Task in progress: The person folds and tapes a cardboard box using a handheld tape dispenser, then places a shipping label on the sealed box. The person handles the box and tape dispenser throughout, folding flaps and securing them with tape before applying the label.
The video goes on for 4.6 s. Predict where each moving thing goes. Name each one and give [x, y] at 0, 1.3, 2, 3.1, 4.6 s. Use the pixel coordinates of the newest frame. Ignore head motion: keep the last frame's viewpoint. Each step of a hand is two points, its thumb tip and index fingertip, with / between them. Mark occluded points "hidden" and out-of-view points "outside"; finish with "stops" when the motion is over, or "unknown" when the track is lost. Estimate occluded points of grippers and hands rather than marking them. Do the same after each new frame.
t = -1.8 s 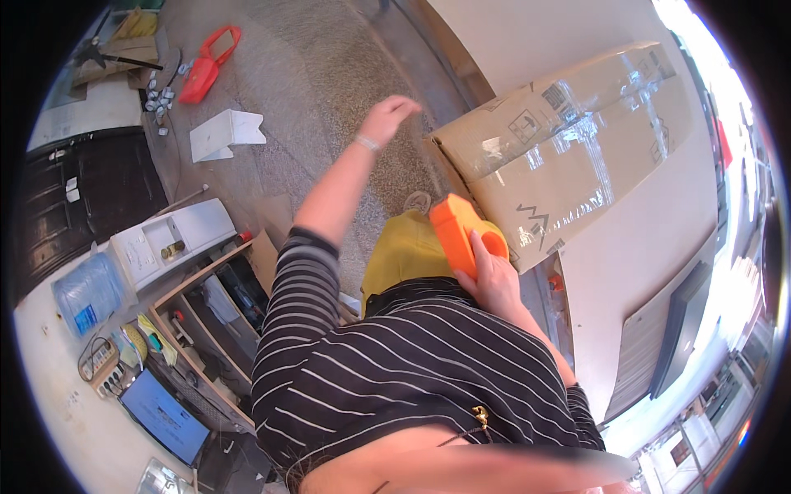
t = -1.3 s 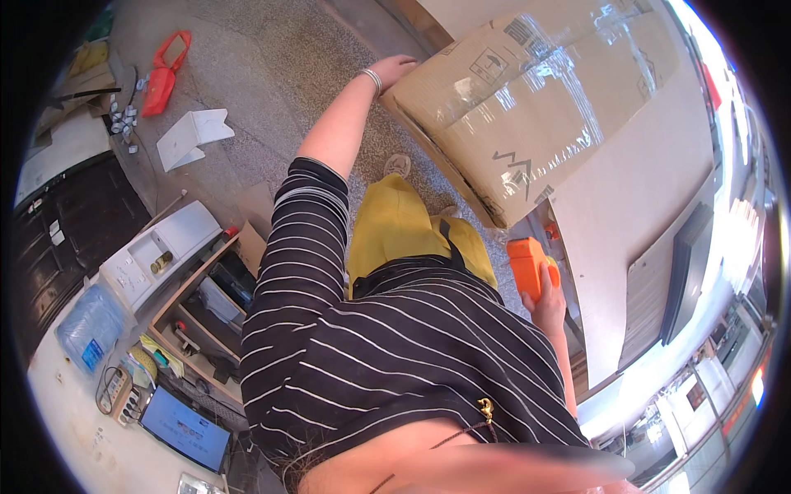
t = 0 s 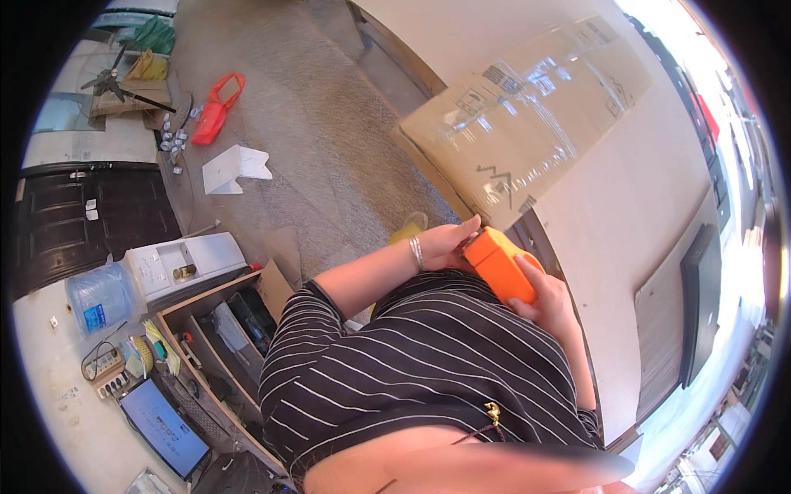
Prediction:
long taped cardboard box: [531, 121] [531, 121] [531, 121] [537, 107] [576, 114]
orange tape dispenser: [502, 266] hidden [479, 143] [516, 115] [670, 164]
left hand: [476, 219]/[492, 241] [448, 171]/[454, 176] [478, 162]/[477, 136] [404, 110]/[413, 127] [612, 99]/[610, 97]
right hand: [514, 302]/[520, 258] [497, 234]/[505, 218] [503, 155]/[504, 144] [482, 149]/[493, 124] [626, 200]/[637, 194]

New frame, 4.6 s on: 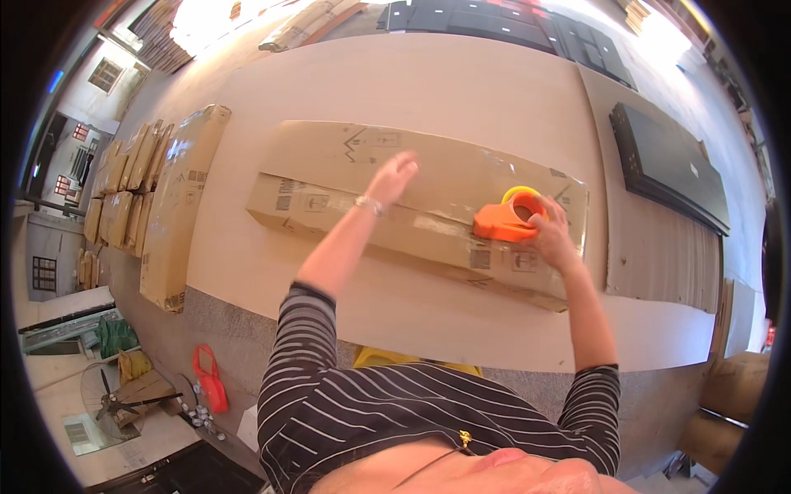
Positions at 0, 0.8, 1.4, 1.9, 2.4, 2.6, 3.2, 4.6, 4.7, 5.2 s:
long taped cardboard box: [418, 204] [409, 229] [412, 222] [402, 226] [429, 257] [428, 262] [430, 258] [440, 248] [439, 245] [463, 275]
orange tape dispenser: [510, 217] [418, 197] stops
left hand: [421, 170]/[422, 163] [327, 172]/[321, 175] [316, 252]/[298, 249] [317, 252]/[303, 250] [343, 339]/[332, 330] [343, 342]/[333, 344] [340, 342]/[346, 337] [358, 335]/[348, 309] [359, 334]/[348, 309] [388, 373]/[374, 354]
right hand: [523, 236]/[526, 219] [485, 278]/[510, 296] [486, 178]/[514, 175] [377, 335]/[411, 321] [436, 384]/[439, 391] [436, 379]/[440, 389] [428, 386]/[435, 386] [434, 375]/[448, 367] [433, 374]/[448, 366] [472, 399]/[476, 394]

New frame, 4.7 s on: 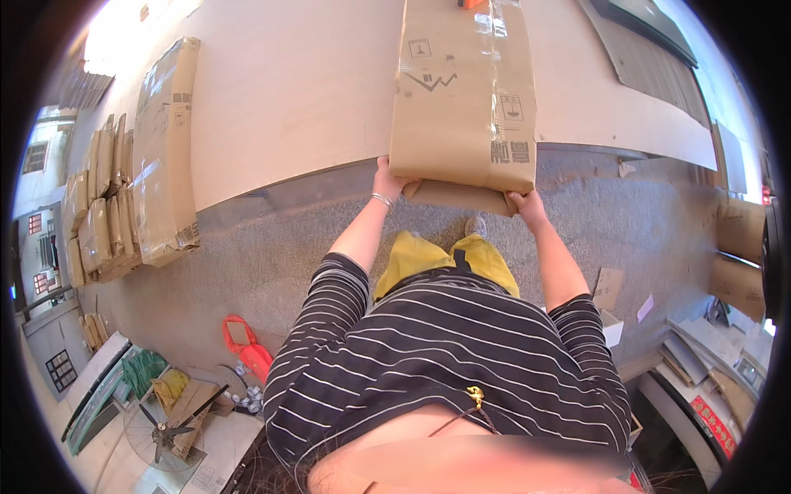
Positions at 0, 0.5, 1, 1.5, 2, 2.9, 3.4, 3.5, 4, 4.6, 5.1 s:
long taped cardboard box: [465, 72] [496, 92] [484, 95] [489, 79] [472, 79] [500, 93] stops
orange tape dispenser: [472, 4] [472, 4] [472, 4] [472, 4] outside [519, 274] [473, 239] [474, 197] [532, 186] [693, 256] [650, 303]
left hand: [419, 173]/[395, 157] [464, 205]/[439, 195] [451, 216]/[450, 203] [446, 202]/[429, 211] [433, 208]/[416, 224] [492, 259]/[498, 235] [459, 150]/[459, 143] [460, 152]/[460, 145] [463, 193]/[453, 195] [522, 83]/[491, 73] [535, 254]/[534, 244]
right hand: [506, 193]/[514, 184] [552, 207]/[552, 204] [570, 193]/[557, 196] [572, 184]/[566, 193] [500, 9]/outside [558, 233]/[542, 207] [541, 67]/[529, 51] [526, 53]/[521, 38] [522, 92]/[521, 82] [615, 127]/[605, 111] [623, 208]/[609, 185]

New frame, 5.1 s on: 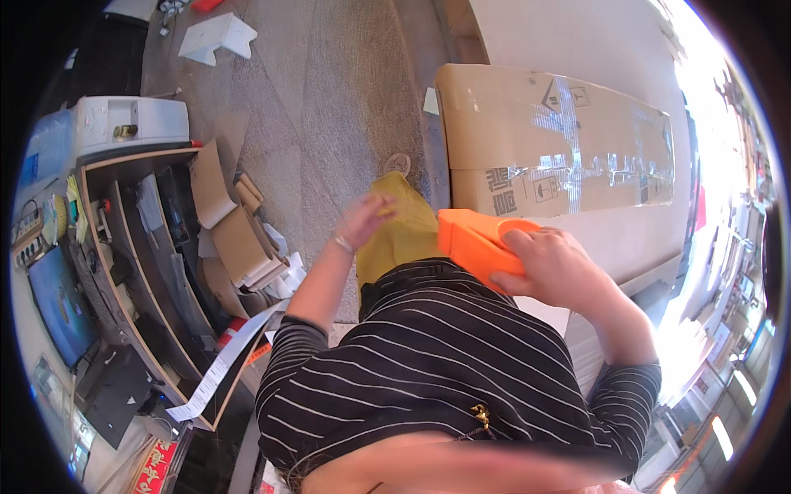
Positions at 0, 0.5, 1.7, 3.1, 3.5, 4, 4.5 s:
orange tape dispenser: [486, 247] [620, 226] [433, 221] [484, 283] [495, 230] [511, 288] [479, 238]
left hand: [383, 200]/[394, 199] [480, 168]/[487, 167] [414, 182]/[428, 192] [440, 243]/[452, 238] [475, 218]/[478, 198] [523, 238]/[516, 241] [460, 110]/[460, 118]
right hand: [495, 275]/[515, 251] [628, 234]/[634, 226] [422, 260]/[447, 249] [473, 301]/[488, 301] [491, 243]/[503, 248] [504, 311]/[509, 304] [480, 266]/[491, 253]

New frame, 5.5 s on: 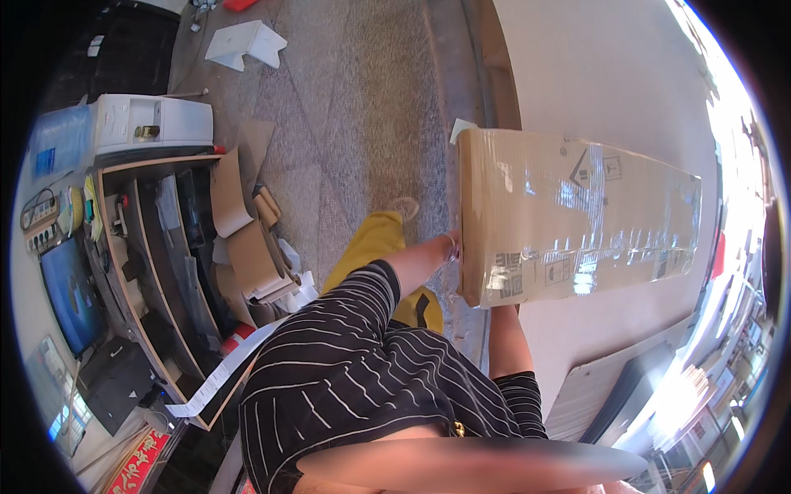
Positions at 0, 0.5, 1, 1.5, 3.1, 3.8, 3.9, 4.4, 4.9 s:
long taped cardboard box: [581, 222] [581, 222] [581, 222] [581, 222] [581, 222] [591, 187] [593, 184] [614, 220] [621, 219]
orange tape dispenser: [510, 233] [524, 175] [502, 351] [484, 315] [464, 327] [380, 366] [378, 369] [414, 407] [433, 441]
left hand: [479, 243]/[476, 244] [520, 164]/[531, 149] [504, 191]/[518, 166] [494, 250]/[515, 233] [482, 279]/[466, 298] [514, 101]/[481, 86] [513, 89]/[478, 76] [514, 241]/[538, 232] [547, 341]/[540, 335]
right hand: [484, 271]/[493, 259] [562, 245]/[572, 229] [504, 354]/[520, 331] [478, 311]/[500, 301] [461, 317]/[470, 320] [387, 362]/[379, 365] [385, 365]/[378, 367] [419, 403]/[415, 406] [437, 441]/[428, 442]

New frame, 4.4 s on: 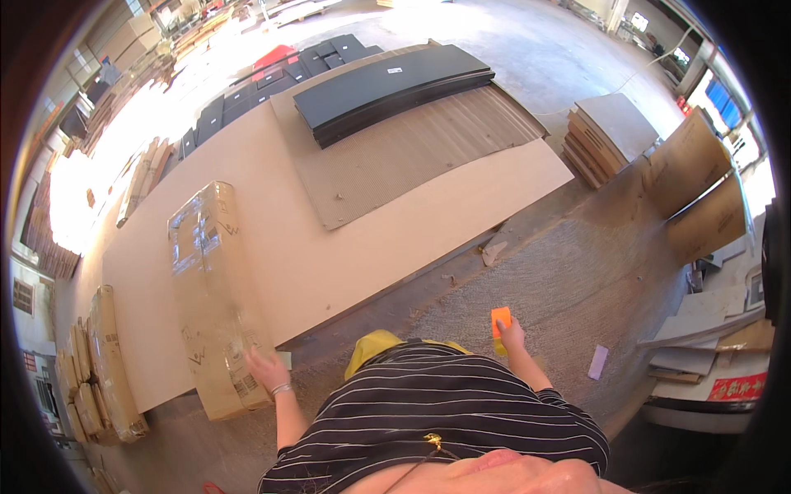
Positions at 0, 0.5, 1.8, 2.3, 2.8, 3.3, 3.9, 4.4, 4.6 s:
orange tape dispenser: [501, 327] [547, 269] [401, 74] stops
corrugated cardboard sheet: [402, 142] [402, 142] [428, 130] [437, 122] [438, 99] [437, 88] [430, 113] [455, 152] [479, 175]
stack of black panels: [393, 91] [393, 91] [393, 91] [393, 91] [393, 91] [400, 88] [395, 91] [419, 118] [442, 139]
left hand: [268, 355]/[250, 347] [359, 241]/[365, 247] [407, 186]/[414, 190] [395, 175]/[402, 179] [378, 135]/[382, 139] [379, 124]/[374, 117] [369, 173]/[370, 173] [408, 215]/[409, 214] [439, 240]/[439, 236]
right hand: [497, 321]/[510, 317] [546, 263]/[556, 269] [517, 118]/[524, 122] [528, 115]/[526, 124] [526, 99]/[523, 85] [508, 78]/[506, 76] [511, 116]/[510, 117] [556, 148]/[554, 146] [585, 153]/[583, 150]

